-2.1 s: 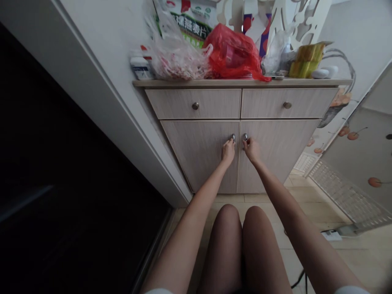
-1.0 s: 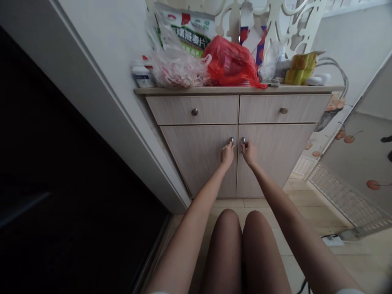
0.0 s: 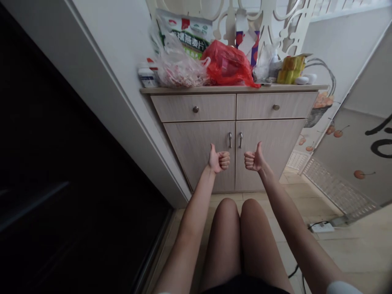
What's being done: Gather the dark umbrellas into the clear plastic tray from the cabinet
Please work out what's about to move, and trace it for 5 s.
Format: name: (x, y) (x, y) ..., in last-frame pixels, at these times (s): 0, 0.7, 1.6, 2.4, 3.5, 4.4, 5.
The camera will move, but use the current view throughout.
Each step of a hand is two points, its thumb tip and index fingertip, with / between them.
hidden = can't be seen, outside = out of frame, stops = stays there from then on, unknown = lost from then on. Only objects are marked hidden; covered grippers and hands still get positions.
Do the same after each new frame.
left wooden cabinet door: (204, 158) (204, 158) (203, 162) (178, 182) (141, 179) stops
right wooden cabinet door: (265, 155) (265, 155) (267, 158) (292, 173) (327, 173) stops
clear plastic tray: hidden hidden hidden (240, 138) (240, 138) (242, 140) (238, 194)
left hand: (211, 142)/(219, 156) (225, 140)/(226, 148) (224, 157)/(226, 157) (165, 196)/(164, 194) (204, 155)/(203, 151) (225, 148)/(228, 148) (217, 209)/(222, 210)
right hand: (258, 141)/(251, 156) (244, 138)/(244, 145) (249, 155)/(247, 156) (303, 185)/(302, 185) (281, 151)/(277, 152) (263, 148)/(262, 149) (267, 204)/(264, 207)

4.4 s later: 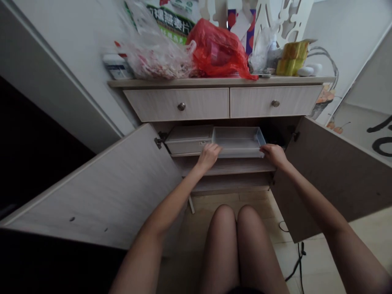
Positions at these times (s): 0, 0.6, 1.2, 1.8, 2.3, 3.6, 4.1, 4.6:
clear plastic tray: (238, 142) (235, 206) (236, 204) (235, 203) (237, 204) stops
blue patterned folding umbrella: hidden hidden hidden (261, 135) (252, 157) (235, 192) stops
left hand: (219, 151)/(223, 152) (211, 227)/(216, 227) (205, 212)/(208, 206) stops
right hand: (261, 151)/(260, 151) (267, 216)/(264, 219) (262, 156)/(263, 155) (263, 143)/(264, 141) (269, 165)/(268, 161) (266, 144)/(272, 140) (269, 145)/(271, 142) unknown

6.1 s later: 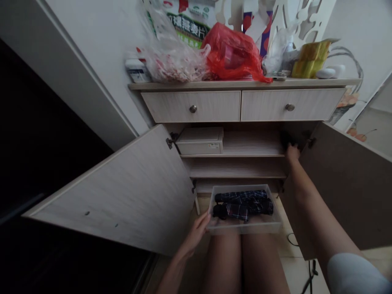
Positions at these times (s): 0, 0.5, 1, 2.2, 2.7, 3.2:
clear plastic tray: (243, 210) (244, 210) (244, 211) (244, 210) (246, 209) (256, 206)
navy folding umbrella: (287, 141) (266, 158) (246, 230) (252, 222) stops
white plastic drawer housing: (200, 141) (200, 141) (200, 141) (201, 142) (214, 143) (212, 149)
left hand: (211, 213)/(213, 208) (211, 215)/(213, 209) (210, 216)/(213, 209) (209, 148)/(207, 139) (207, 137)/(199, 136) (189, 151)/(192, 154)
right hand: (290, 150)/(288, 147) (283, 166)/(283, 162) (274, 216)/(266, 209) (271, 200)/(261, 198) (273, 199)/(264, 195) (285, 199)/(277, 197)

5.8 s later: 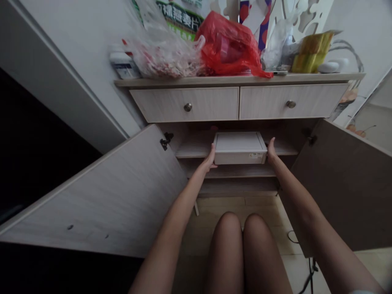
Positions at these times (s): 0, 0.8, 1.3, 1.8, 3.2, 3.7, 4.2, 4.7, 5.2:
left wooden cabinet door: (113, 198) (113, 198) (113, 198) (113, 198) (157, 190) (199, 169) (201, 165) stops
right wooden cabinet door: (349, 186) (349, 186) (349, 186) (349, 186) (320, 186) (279, 165) (274, 160) stops
white plastic drawer housing: (240, 148) (238, 137) (238, 135) (237, 134) (239, 135) (239, 135) hidden hidden hidden
left hand: (215, 145)/(215, 149) (221, 144)/(218, 141) (221, 139)/(220, 138) (221, 137)/(219, 137) (137, 233)/(137, 229) (224, 172)/(224, 172) (232, 157)/(232, 156) (233, 150)/(233, 151) (233, 149)/(234, 149)
right hand: (275, 136)/(262, 140) (257, 143)/(260, 144) (256, 137)/(259, 140) (256, 136)/(258, 138) (354, 220)/(345, 210) (260, 167)/(260, 167) (248, 150)/(247, 151) (245, 144)/(245, 145) (245, 143)/(245, 144)

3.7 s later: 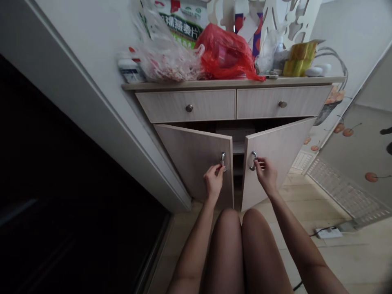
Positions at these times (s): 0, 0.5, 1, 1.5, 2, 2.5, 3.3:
left hand: (223, 167)/(223, 167) (230, 153)/(230, 153) (231, 148)/(231, 148) (231, 146)/(232, 146) (215, 148)/(220, 138) (216, 159)/(216, 151) (231, 148)/(232, 148)
right hand: (256, 160)/(256, 161) (245, 146)/(244, 148) (242, 141)/(242, 142) (242, 140)/(242, 141) (254, 159)/(245, 144) (256, 158)/(255, 146) (242, 144)/(242, 145)

